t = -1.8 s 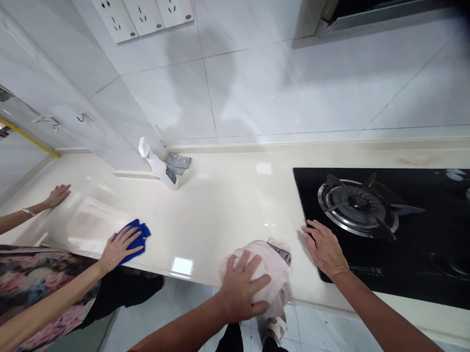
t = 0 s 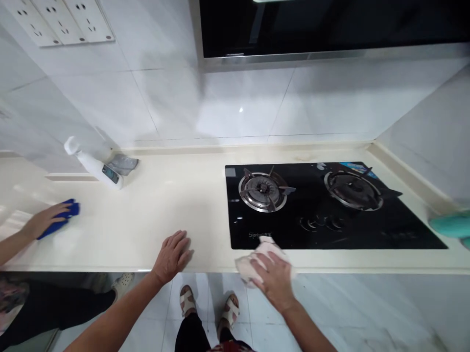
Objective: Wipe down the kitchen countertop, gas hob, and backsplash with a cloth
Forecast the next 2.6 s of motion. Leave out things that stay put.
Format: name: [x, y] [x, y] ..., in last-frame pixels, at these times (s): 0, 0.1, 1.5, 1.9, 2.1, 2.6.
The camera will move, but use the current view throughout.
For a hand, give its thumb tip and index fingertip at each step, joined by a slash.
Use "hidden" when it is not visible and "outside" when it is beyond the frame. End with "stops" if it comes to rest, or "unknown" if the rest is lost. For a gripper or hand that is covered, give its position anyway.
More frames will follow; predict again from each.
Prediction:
pale pink cloth: [263, 262] [285, 263] [297, 206] [278, 233] [266, 239] [233, 237]
right hand: [253, 275]/[251, 261] [271, 273]/[270, 260] [294, 199]/[298, 194] [267, 234]/[273, 228] [250, 239]/[260, 227] [223, 243]/[219, 232]

